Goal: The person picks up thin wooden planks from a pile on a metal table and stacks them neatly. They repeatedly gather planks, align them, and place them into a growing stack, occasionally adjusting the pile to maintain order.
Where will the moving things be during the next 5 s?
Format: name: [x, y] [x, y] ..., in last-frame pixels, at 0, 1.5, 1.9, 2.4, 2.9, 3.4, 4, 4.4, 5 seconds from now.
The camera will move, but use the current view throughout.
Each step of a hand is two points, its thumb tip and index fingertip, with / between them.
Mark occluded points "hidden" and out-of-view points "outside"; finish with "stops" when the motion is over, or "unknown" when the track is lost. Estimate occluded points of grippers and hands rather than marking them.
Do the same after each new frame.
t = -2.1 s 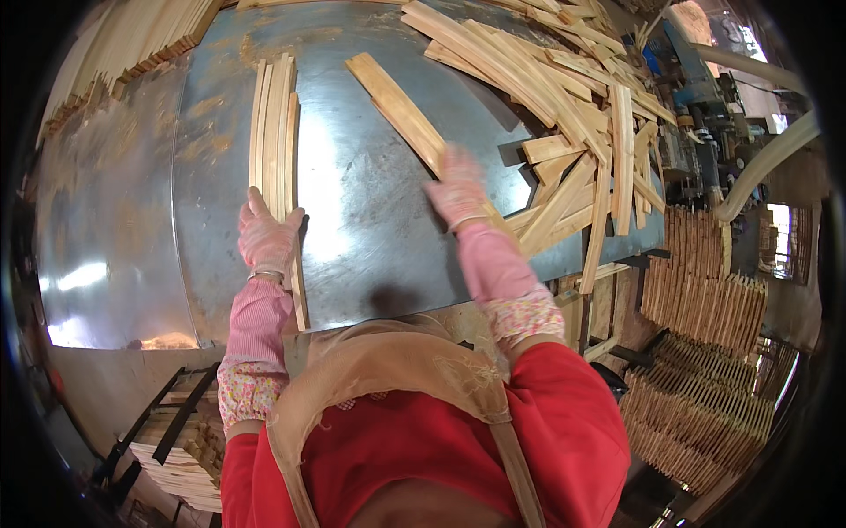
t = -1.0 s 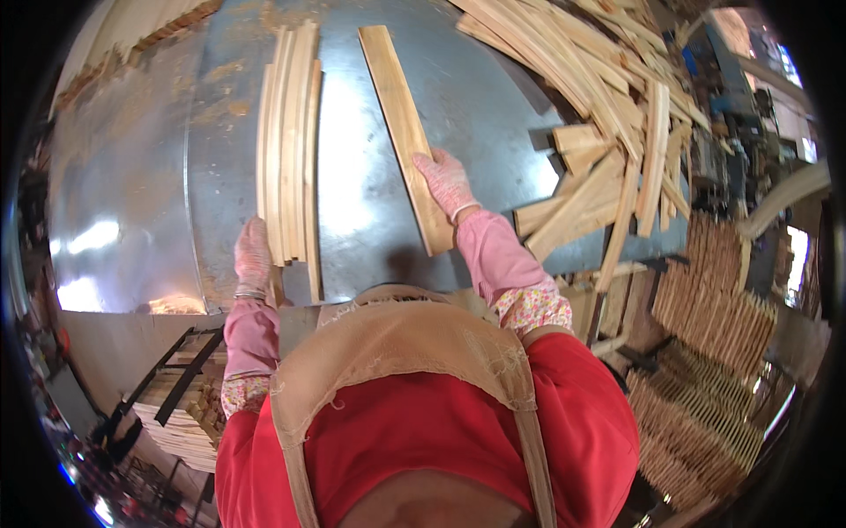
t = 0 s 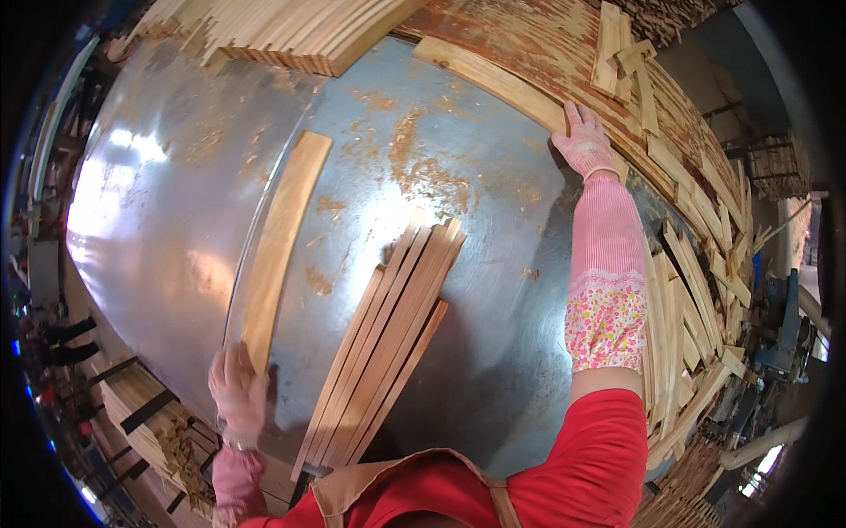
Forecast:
wide golden wooden plank: [280, 248] [267, 278] stops
stack of wooden planks: [377, 343] [388, 402] [382, 407] [398, 412] [457, 476] [457, 476] [457, 476] [438, 437] [417, 400]
pair of long wooden planks: [509, 87] [465, 416] [452, 425] [425, 415] [425, 415] [425, 415] hidden hidden hidden
flat wooden plank: [679, 425] [679, 425] [679, 425] [679, 425] [670, 381] [544, 417] [575, 388] [443, 416] [443, 416]
slim wooden plank: hidden hidden hidden hidden hidden [642, 343] [640, 343] [640, 313] [505, 397]
left hand: [261, 372]/[237, 346] [386, 427]/[356, 396] [384, 421]/[356, 387] [378, 416]/[355, 385] [503, 450]/[501, 420] [513, 436]/[501, 423] [561, 428]/[546, 414] [428, 451]/[411, 443] [468, 468]/[449, 451]
right hand: [556, 136]/[572, 104] [455, 392]/[466, 378] [469, 378]/[437, 408] [474, 403]/[480, 389] [628, 431]/[642, 421] [632, 392]/[658, 373] [627, 389]/[649, 366] [644, 379]/[662, 352] [487, 433]/[490, 407]

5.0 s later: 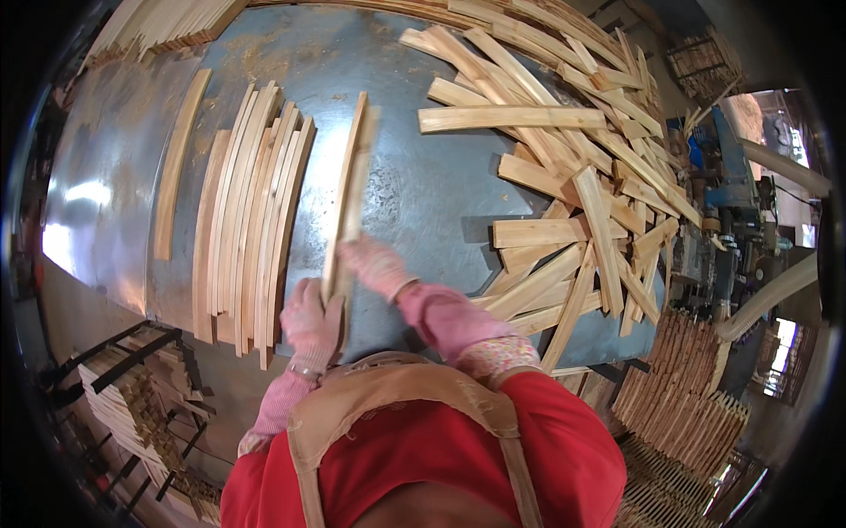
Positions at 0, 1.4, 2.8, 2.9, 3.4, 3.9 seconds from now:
stack of wooden planks: [249, 218] [249, 218] [272, 210] [269, 212] [274, 217] [274, 217]
pale wooden plank: hidden outside [330, 204] [330, 204] hidden hidden
knotty wooden plank: hidden [397, 23] [376, 20] [376, 34] [177, 157] [178, 139]
tan wooden plank: hidden hidden hidden hidden [449, 104] [478, 80]
left hand: [341, 299]/[318, 281] [357, 29]/[343, 35] [320, 295]/[296, 282] [315, 290]/[288, 274] [226, 209]/[219, 200] [177, 229]/[156, 215]
right hand: [342, 246]/[355, 237] [451, 77]/[460, 69] [419, 69]/[429, 65] [425, 88]/[436, 85] [420, 128]/[431, 113] [481, 136]/[498, 121]

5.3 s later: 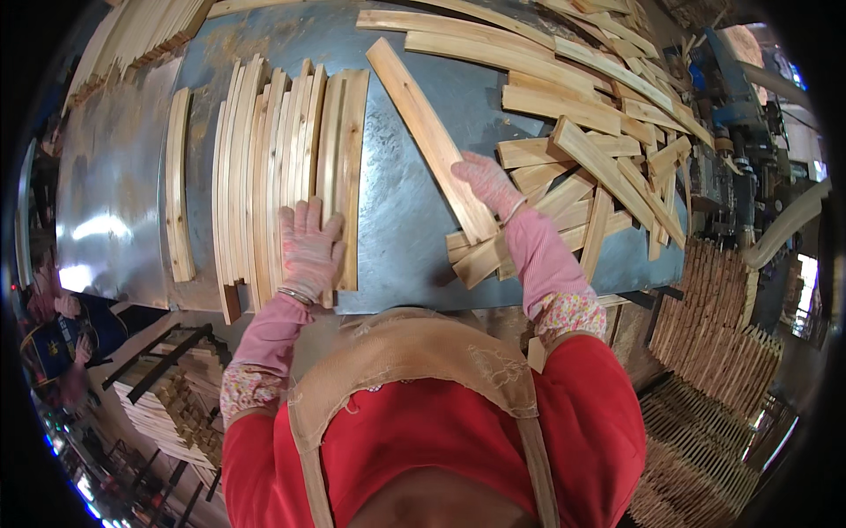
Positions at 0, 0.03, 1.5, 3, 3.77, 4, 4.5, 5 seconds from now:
broad curved wooden plank: [431, 139] [428, 143] [335, 160] [309, 209] stops
reddish wooden plank: [535, 227] [535, 227] [535, 227] [559, 215] [505, 181] [471, 161] [324, 179] [308, 144]
bundle of wooden planks: hidden hidden hidden [582, 199] [587, 193] [480, 122] [379, 151] [364, 143]
left hand: [339, 241]/[329, 219] [331, 240]/[323, 220] [308, 227]/[303, 196] [464, 265]/[462, 224] [433, 279]/[415, 235] [469, 238]/[431, 179] [327, 223]/[350, 213] [315, 179]/[342, 180]
right hand: [451, 168]/[457, 154] [448, 174]/[454, 161] [316, 260]/[320, 241] [583, 247]/[608, 226] [569, 250]/[593, 203] [468, 145]/[473, 118] [371, 183]/[378, 164] [351, 169]/[359, 160]

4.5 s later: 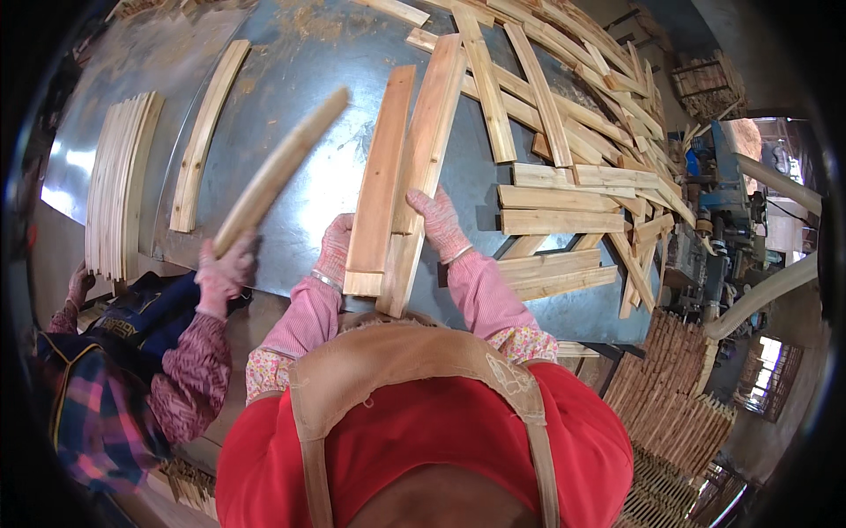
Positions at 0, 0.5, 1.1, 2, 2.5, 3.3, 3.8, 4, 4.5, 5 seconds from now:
reddish wooden plank: [381, 172] [371, 139] [368, 114] [373, 98] hidden hidden hidden hidden hidden hidden
bundle of wooden planks: [423, 165] [409, 155] [384, 124] [393, 112] [281, 112] [282, 135] [272, 142] [279, 132] [287, 146] [274, 146]
light wooden plank: [486, 86] [486, 86] [478, 58] [411, 103] hidden hidden hidden hidden hidden hidden
brownish wooden plank: hidden hidden hidden [479, 62] [416, 40] [309, 122] [296, 138] [302, 126] hidden hidden
pair of long knotty planks: hidden hidden outside outside outside outside [407, 2] [400, 3] [320, 144] [304, 156]
left hand: [355, 216]/[377, 214] [353, 172]/[375, 181] [343, 153]/[383, 168] [363, 136]/[401, 151] [302, 209]/[256, 182] [299, 225]/[256, 188] [292, 237]/[247, 197] [296, 223]/[252, 188] [274, 185]/[259, 180] [264, 176]/[260, 178]
right hand: [411, 191]/[416, 176] [392, 173]/[397, 168] [458, 118]/[482, 97] [437, 158]/[428, 144] [448, 77]/[460, 59] [400, 28]/[407, 5] [463, 36]/[480, 14] [457, 45]/[469, 20] [333, 242]/[340, 196] [287, 180]/[304, 140]

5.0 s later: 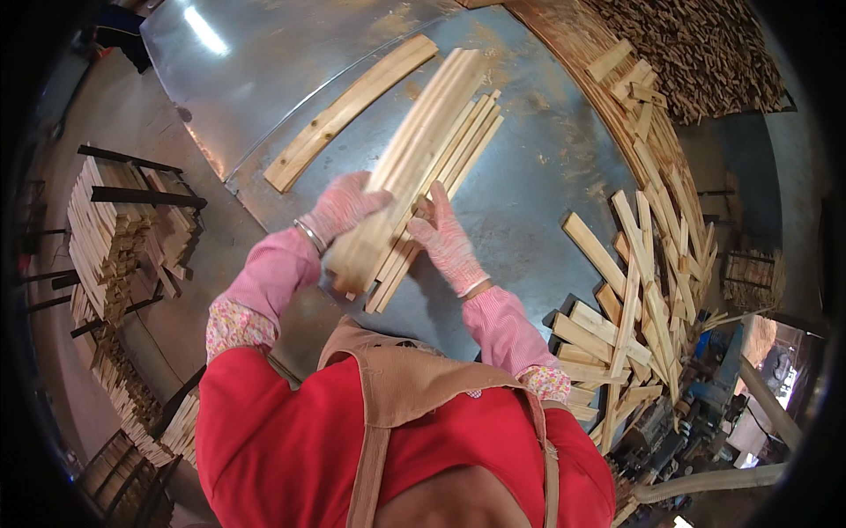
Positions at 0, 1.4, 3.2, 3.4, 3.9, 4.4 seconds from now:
long wooden plank: hidden [335, 119] [322, 131] stops
bunch of thin wooden planks: hidden hidden [531, 271] [521, 270] [532, 266] [555, 257]
yellowish wooden plank: hidden hidden [611, 297] [611, 294] [541, 281] hidden
pinkish wooden plank: hidden hidden [629, 308] [629, 308] [629, 308] [598, 282]
left hand: [390, 199]/[379, 191] [309, 140]/[301, 111] [502, 293]/[497, 269] [498, 286]/[495, 275] [492, 250]/[512, 269] [519, 240]/[545, 271]
right hand: [412, 220]/[440, 187] [558, 228]/[577, 220] [516, 296]/[536, 288] [592, 291]/[604, 302] [531, 279]/[533, 263] [582, 288]/[581, 281]

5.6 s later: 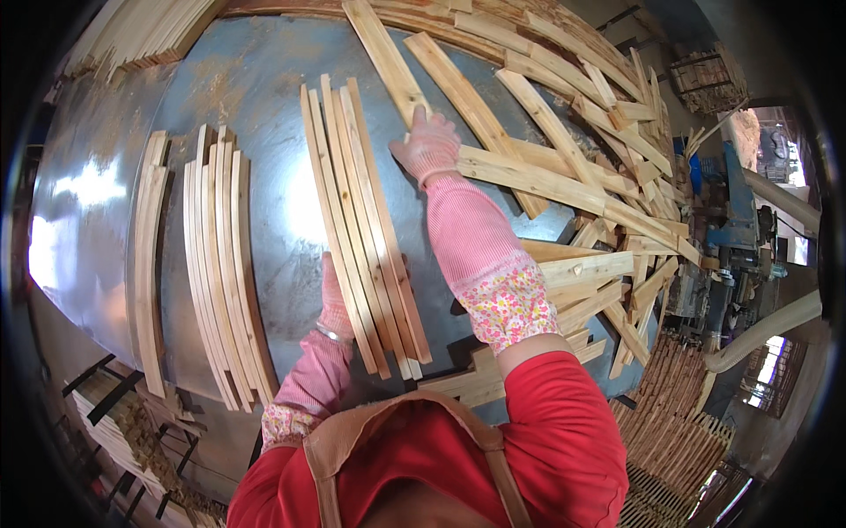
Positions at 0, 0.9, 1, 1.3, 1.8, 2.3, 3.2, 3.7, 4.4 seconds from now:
bundle of wooden planks: [222, 271] [222, 271] [222, 271] [232, 279] [222, 281] [221, 296] stops
bunch of thin wooden planks: [360, 224] [274, 312] [286, 327] [272, 335] [260, 339] [260, 339] [260, 339] [277, 318] [292, 292]
narrow wooden plank: [393, 73] [399, 223] [366, 252] [320, 281] [304, 288] hidden hidden hidden hidden
knotted wooden plank: hidden [455, 407] [455, 407] [455, 407] [421, 364] [260, 406] hidden hidden hidden
curved pale wooden plank: hidden hidden hidden hidden hidden hidden [142, 302] [151, 286] [140, 302]
left hand: [321, 250]/[385, 241] [320, 347]/[269, 309] [326, 361]/[281, 321] [228, 326]/[196, 311] [213, 321]/[193, 305] [288, 418]/[279, 411] [192, 335]/[143, 306] [168, 313]/[138, 301] [241, 401]/[237, 403]
right hand: [394, 146]/[423, 115] [403, 316]/[426, 262] [382, 336]/[387, 282] [318, 361]/[322, 324] [398, 308]/[431, 266] [321, 349]/[332, 300] [151, 271]/[142, 232] [275, 243]/[284, 215] [497, 177]/[529, 160]

